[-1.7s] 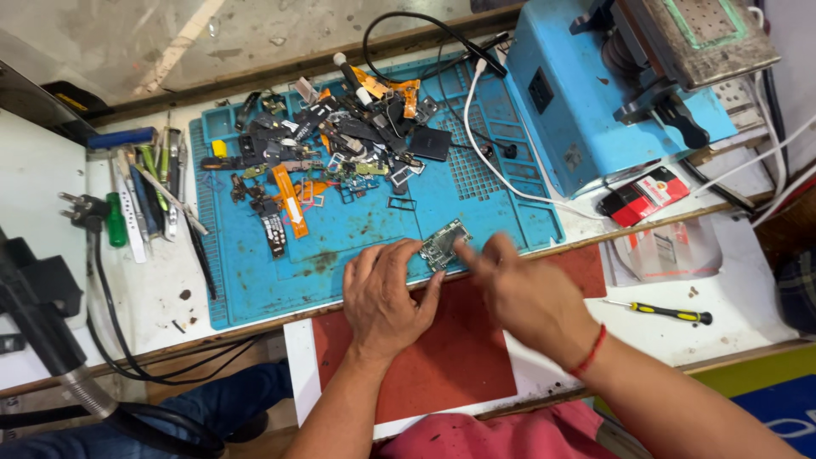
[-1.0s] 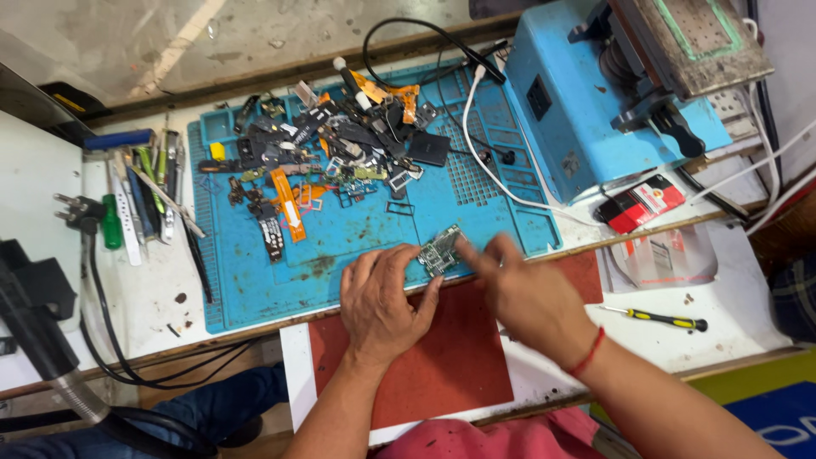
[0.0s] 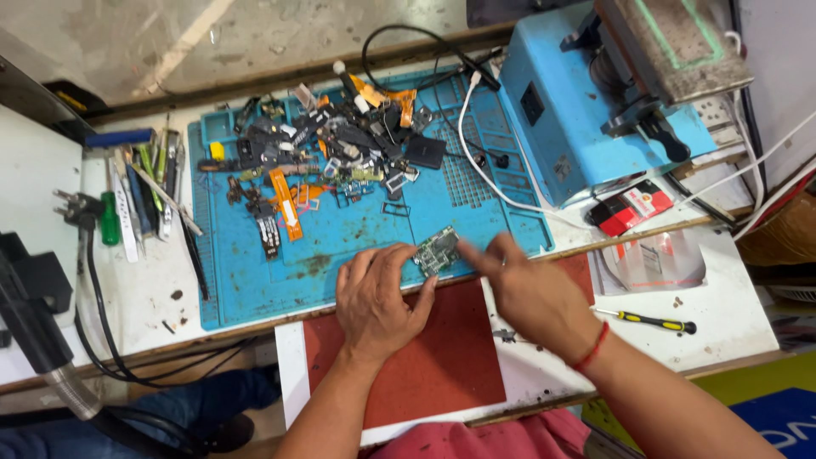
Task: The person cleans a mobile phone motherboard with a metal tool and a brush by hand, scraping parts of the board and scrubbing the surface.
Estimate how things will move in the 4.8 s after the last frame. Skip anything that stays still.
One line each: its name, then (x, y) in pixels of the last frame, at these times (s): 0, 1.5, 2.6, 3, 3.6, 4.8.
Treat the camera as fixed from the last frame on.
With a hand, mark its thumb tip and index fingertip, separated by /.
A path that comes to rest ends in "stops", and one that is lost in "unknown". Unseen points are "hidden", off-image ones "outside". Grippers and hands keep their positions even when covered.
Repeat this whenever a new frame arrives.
purple toothbrush: hidden (407, 296) (400, 267) (396, 268) (400, 269) (406, 271)
left hand: (433, 274)/(412, 246) (388, 336)/(397, 297) (392, 310)/(398, 279) (388, 307)/(395, 274) stops
right hand: (497, 280)/(464, 244) (463, 257)/(450, 215) (466, 255)/(447, 221) (463, 246)/(448, 221) (459, 247)/(450, 221) (457, 249)/(447, 224)

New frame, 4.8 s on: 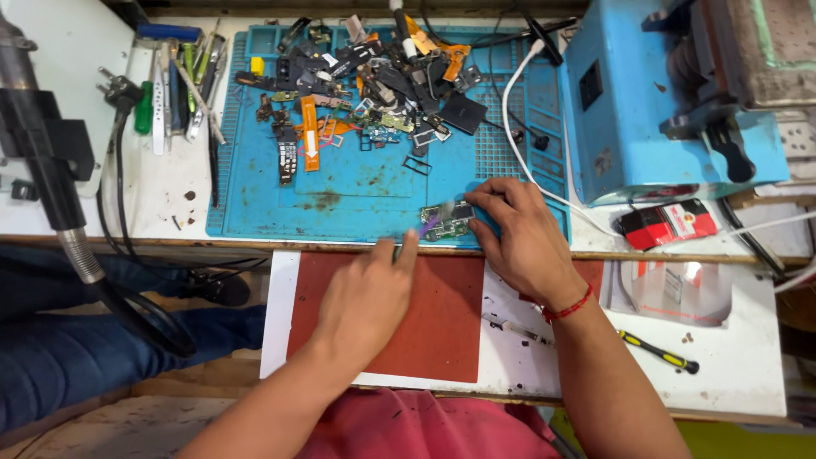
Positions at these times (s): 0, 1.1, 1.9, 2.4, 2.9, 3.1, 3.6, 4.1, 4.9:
purple toothbrush: (416, 236) (410, 256) (416, 240) (422, 240) (422, 247) (423, 242) (404, 227) (405, 242) (425, 253)
left hand: (390, 269)/(405, 230) (382, 290)/(405, 249) (391, 274)/(409, 243) (393, 266)/(410, 237) (397, 274)/(416, 246) (396, 271)/(413, 238) (388, 260)/(402, 231) (390, 271)/(401, 244) (397, 304)/(411, 252)

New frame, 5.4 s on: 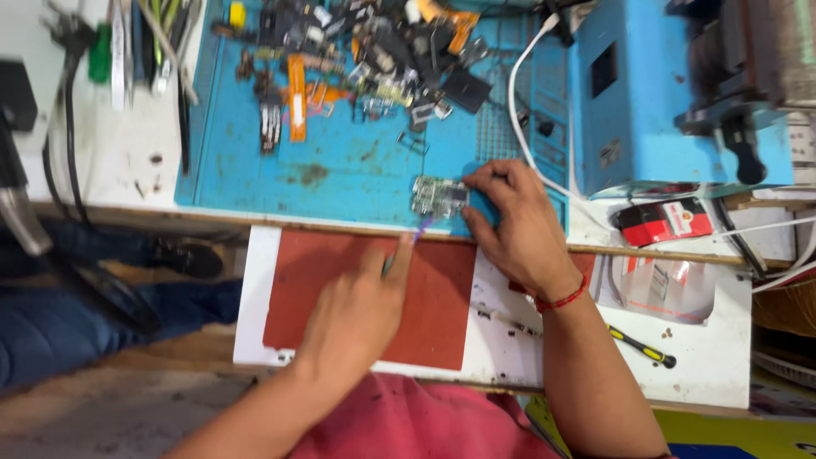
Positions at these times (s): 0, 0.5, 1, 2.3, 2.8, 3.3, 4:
purple toothbrush: (413, 237) (434, 224) (437, 222) (426, 210) (400, 228) (420, 242) (397, 233)
left hand: (383, 288)/(400, 237) (409, 266)/(419, 220) (412, 272)/(421, 231) (379, 242)/(410, 204) (363, 270)/(391, 220) (374, 281)/(404, 234) (378, 275)/(392, 237)

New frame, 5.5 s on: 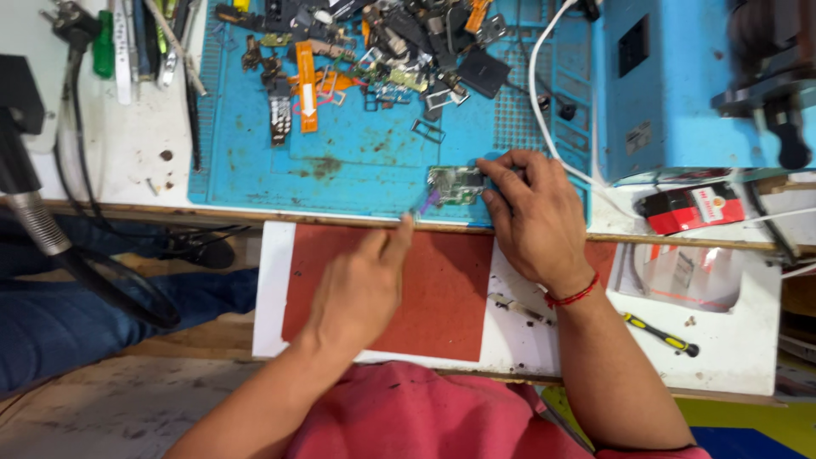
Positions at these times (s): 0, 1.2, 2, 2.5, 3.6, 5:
purple toothbrush: (414, 214) (430, 214) (437, 217) (440, 209) (404, 207) (414, 214)
left hand: (389, 253)/(405, 213) (403, 255)/(414, 211) (406, 267)/(421, 219) (408, 246)/(418, 204) (365, 233)/(398, 201) (385, 260)/(397, 214)

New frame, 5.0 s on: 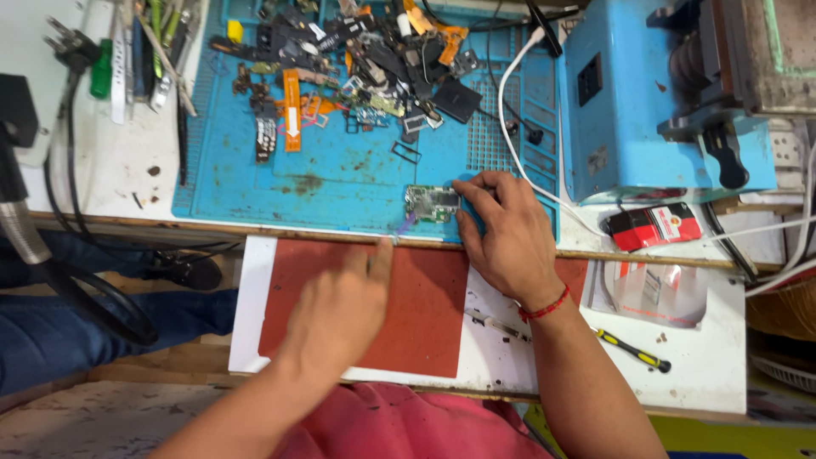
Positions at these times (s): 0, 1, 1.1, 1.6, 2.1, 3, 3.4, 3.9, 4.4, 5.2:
green phone motherboard: (432, 204) (452, 203) (454, 199) (431, 204) stops
purple toothbrush: (395, 236) (392, 200) (400, 225) (397, 231) (404, 239) (406, 230) (416, 239) (397, 229) (398, 228) (407, 241)
left hand: (367, 279)/(380, 236) (362, 254)/(381, 212) (365, 267)/(392, 222) (367, 279)/(388, 236) (375, 280)/(394, 240) (374, 281)/(389, 234) (387, 285)/(405, 243) (370, 282)/(388, 238) (368, 281)/(388, 236) (372, 279)/(394, 240)
right hand: (462, 213)/(459, 184) (477, 217)/(476, 183) (481, 212)/(478, 178) (455, 215)/(452, 185) (459, 213)/(456, 183) (464, 214)/(455, 188) stops

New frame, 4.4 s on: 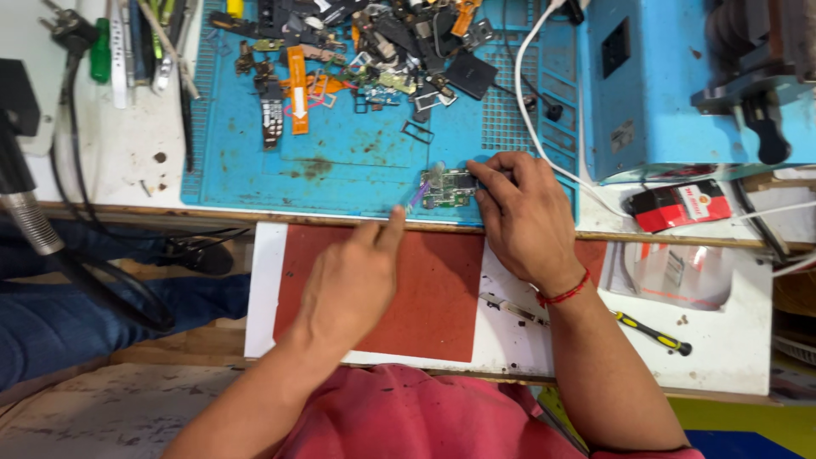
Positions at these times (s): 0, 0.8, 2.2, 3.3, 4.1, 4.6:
purple toothbrush: (408, 208) (419, 221) (398, 211) (410, 210) (401, 198) (416, 202)
left hand: (379, 263)/(398, 216) (383, 261)/(404, 220) (369, 259)/(391, 215) (371, 250)/(392, 209) (373, 248)/(392, 207) (385, 250)/(406, 208)

